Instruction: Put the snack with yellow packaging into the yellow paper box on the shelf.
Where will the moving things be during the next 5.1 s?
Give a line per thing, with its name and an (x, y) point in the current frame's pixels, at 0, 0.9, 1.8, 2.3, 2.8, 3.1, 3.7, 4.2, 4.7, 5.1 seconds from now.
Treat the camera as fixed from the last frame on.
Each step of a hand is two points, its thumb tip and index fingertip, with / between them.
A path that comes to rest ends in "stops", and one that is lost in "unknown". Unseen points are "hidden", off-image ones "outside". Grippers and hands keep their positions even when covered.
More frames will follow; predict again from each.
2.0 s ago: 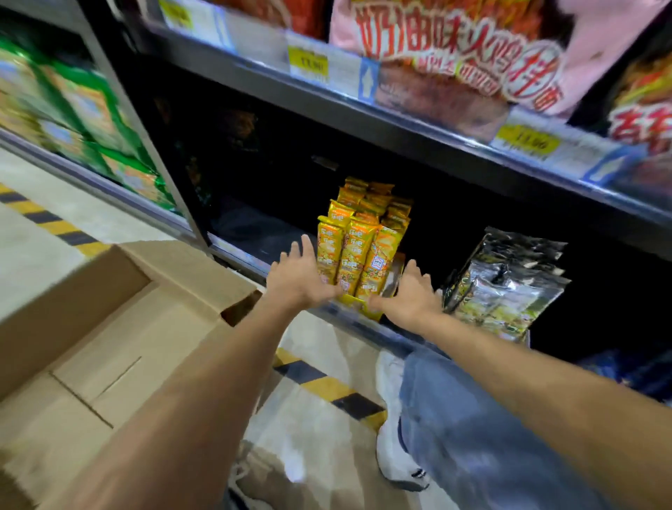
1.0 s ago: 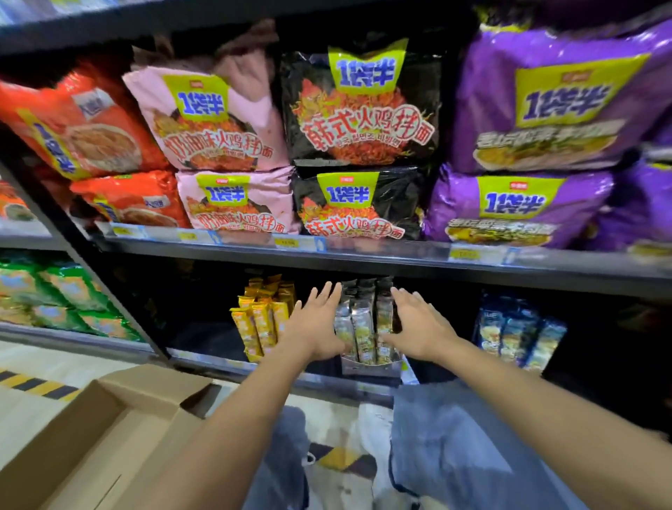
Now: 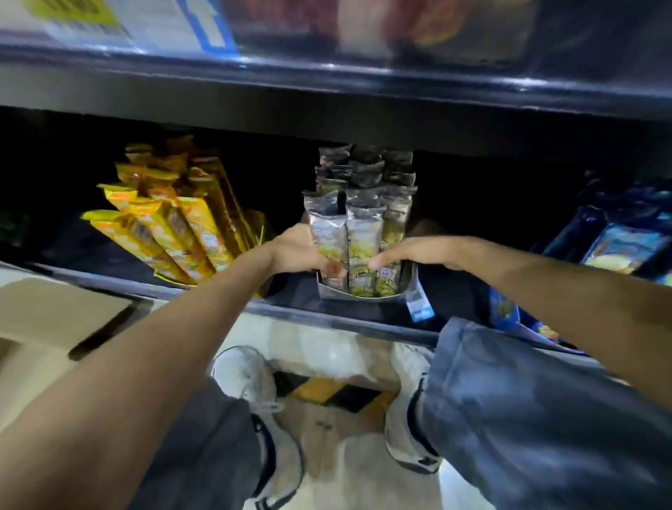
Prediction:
bunch of silver snack packs: (362, 226) (357, 217) (360, 214) (359, 214) (360, 214) (359, 212) (358, 216) (363, 224) stops
left hand: (349, 280)/(336, 249) (343, 282)/(333, 253) (359, 264)/(332, 252) (363, 267)/(330, 241) (358, 268)/(334, 235) (359, 270)/(339, 242) (353, 274)/(323, 237) (349, 266)/(311, 209) (349, 245)/(324, 214) (360, 246)/(307, 205)
right hand: (367, 265)/(367, 260) (382, 277)/(401, 262) (356, 268)/(391, 257) (369, 277)/(382, 260) (363, 271)/(387, 251) (369, 265)/(392, 248) (387, 261)/(433, 195) (394, 298)/(455, 197) (359, 268)/(402, 236) (372, 278)/(426, 210)

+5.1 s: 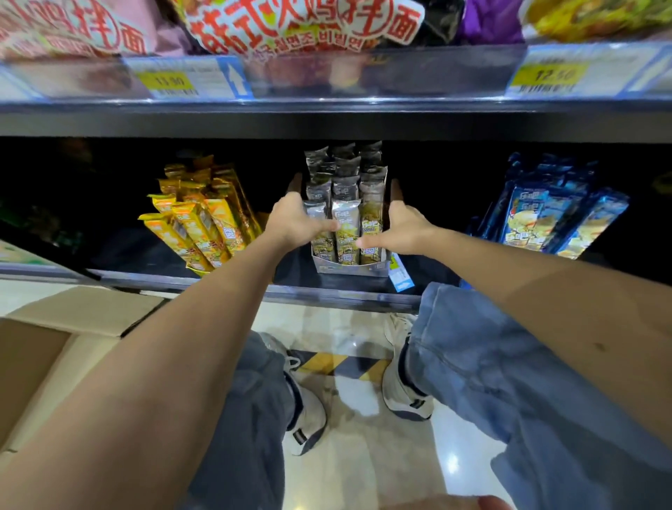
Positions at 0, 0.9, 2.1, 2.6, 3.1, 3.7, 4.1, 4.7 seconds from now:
bunch of blue snack packs: (554, 212) (554, 212) (536, 223) stops
left hand: (342, 223)/(302, 198) (560, 268)/(529, 152) unknown
right hand: (352, 244)/(391, 195) (627, 282)/outside (532, 246)/(528, 240) (525, 243)/(531, 215) (532, 264)/(559, 232) (534, 260)/(548, 245) (534, 257)/(560, 234) (530, 260)/(554, 231)

